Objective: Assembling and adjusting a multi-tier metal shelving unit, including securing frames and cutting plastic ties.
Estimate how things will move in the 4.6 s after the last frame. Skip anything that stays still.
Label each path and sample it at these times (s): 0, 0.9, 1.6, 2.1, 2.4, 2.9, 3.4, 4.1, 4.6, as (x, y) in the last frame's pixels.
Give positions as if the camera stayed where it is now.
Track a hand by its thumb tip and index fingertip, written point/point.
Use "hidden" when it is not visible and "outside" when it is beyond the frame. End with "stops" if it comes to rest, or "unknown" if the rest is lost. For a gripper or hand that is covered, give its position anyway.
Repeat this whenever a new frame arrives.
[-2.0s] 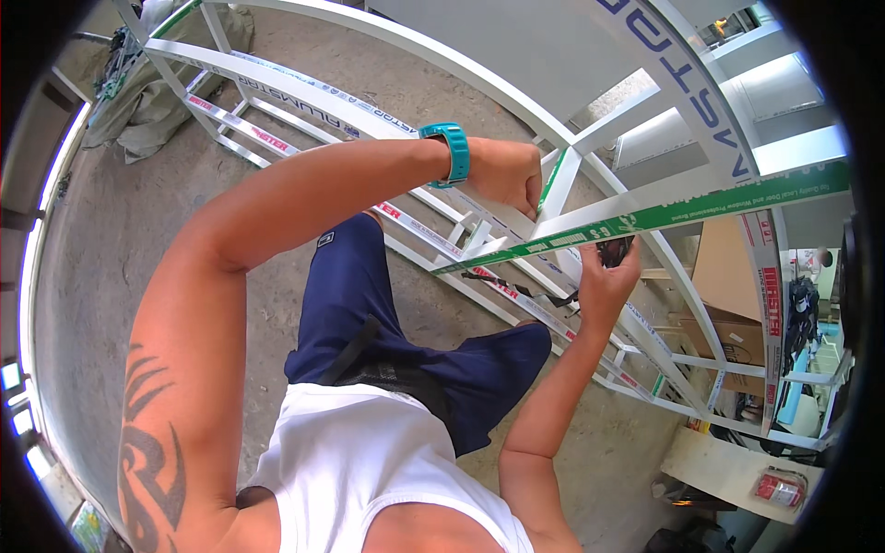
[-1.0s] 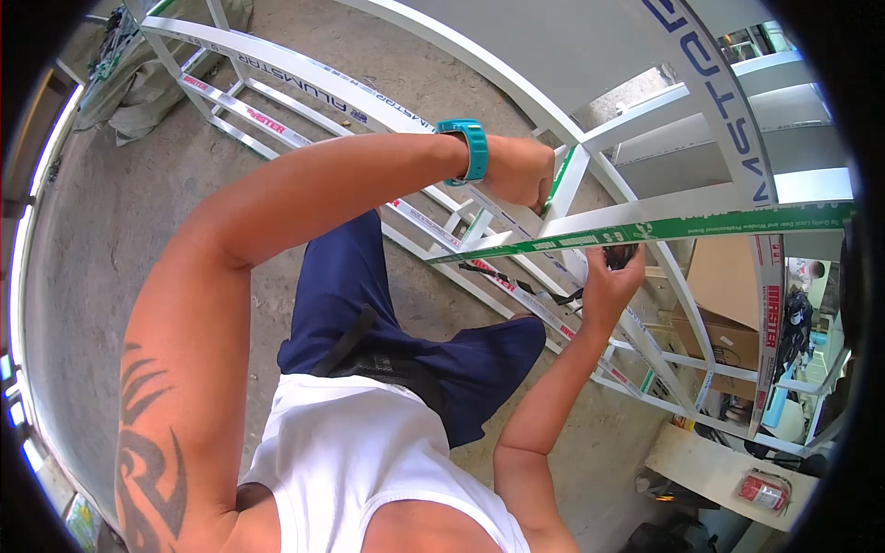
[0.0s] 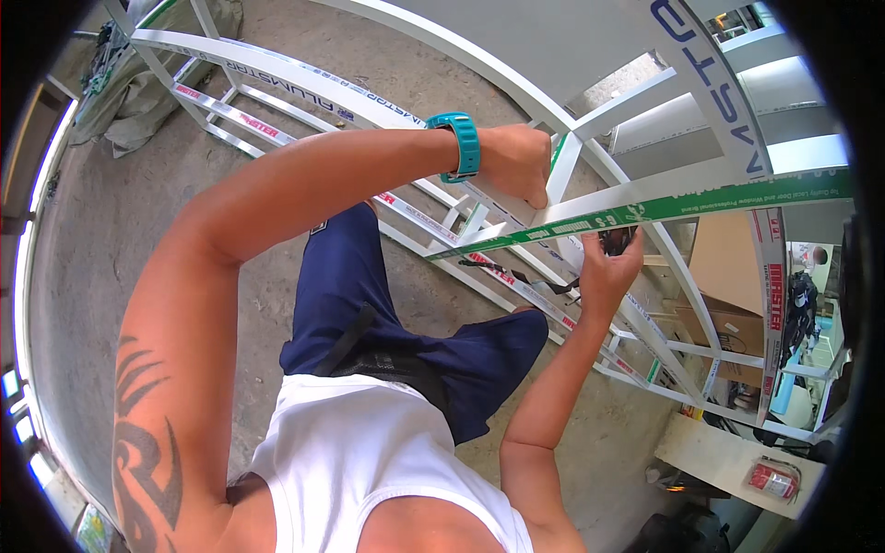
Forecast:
black tape measure with strap: (615, 241) (640, 262) (559, 303) (596, 312) (479, 318) (517, 317) (597, 258) (584, 241) (590, 245)
green protective film strip: (556, 155) (491, 33) hidden hidden hidden hidden hidden hidden hidden
left hand: (530, 201)/(528, 193) (445, 67)/(462, 55) (507, 319)/(502, 308) (523, 338)/(524, 308) (467, 277)/(489, 291) (486, 317)/(488, 309) (375, 99)/(342, 64) (182, 17)/(184, 24) (205, 42)/(186, 32)
right hand: (588, 224)/(606, 219) (624, 246)/(630, 247) (542, 318)/(561, 265) (588, 292)/(570, 274) (528, 322)/(494, 318) (516, 288)/(499, 286) (583, 231)/(597, 236) (549, 209)/(570, 202) (560, 218)/(578, 219)

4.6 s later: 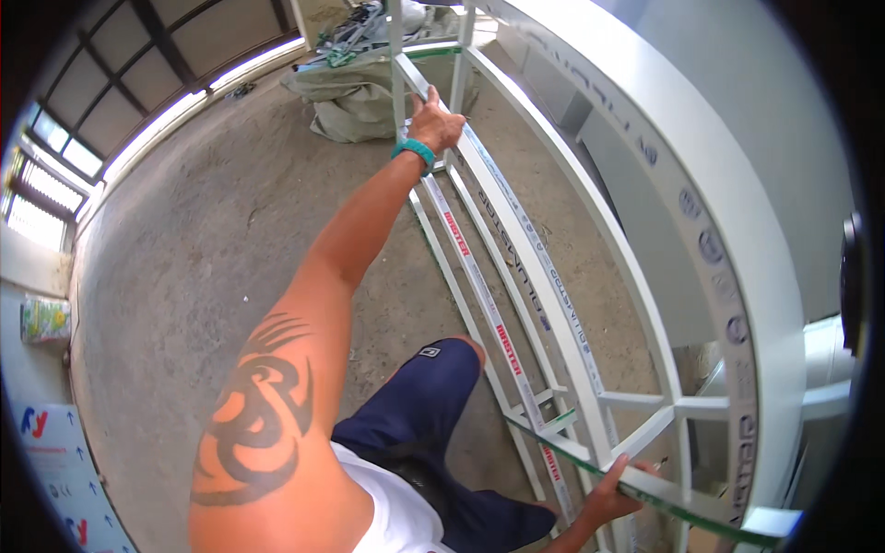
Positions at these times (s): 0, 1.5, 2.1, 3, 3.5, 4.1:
black tape measure with strap: (631, 489) (304, 181) (389, 13) stops
left hand: (453, 121)/(440, 94) (311, 185)/(311, 210) (406, 18)/(395, 21) (412, 17)/(408, 20) stops
right hand: (625, 461)/(635, 467) (302, 164)/(316, 187) (412, 69)/(415, 79) (423, 67)/(418, 70) (419, 68)/(416, 71) (418, 61)/(417, 63)

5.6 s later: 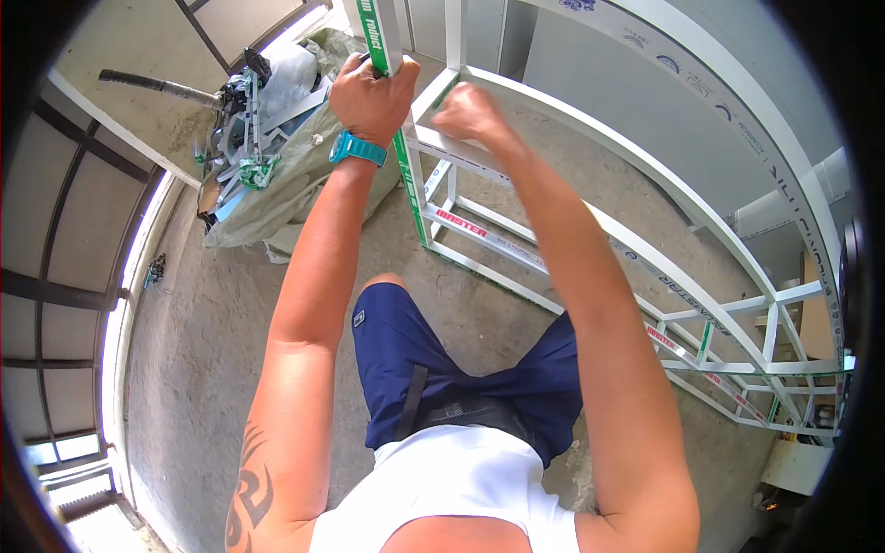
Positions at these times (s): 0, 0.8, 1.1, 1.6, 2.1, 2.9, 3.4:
black tape measure with strap: (371, 65) (347, 97) (413, 185) outside outside hidden hidden
green protective film strip: (445, 97) (632, 181) (672, 185) hidden hidden hidden hidden
left hand: (407, 64)/(393, 69) (385, 81)/(360, 95) (336, 183)/(314, 209) (667, 539)/outside outside (787, 494)/(770, 502) unknown
right hand: (450, 121)/(453, 121) (610, 201)/(612, 194) (629, 211)/(632, 219) outside unknown

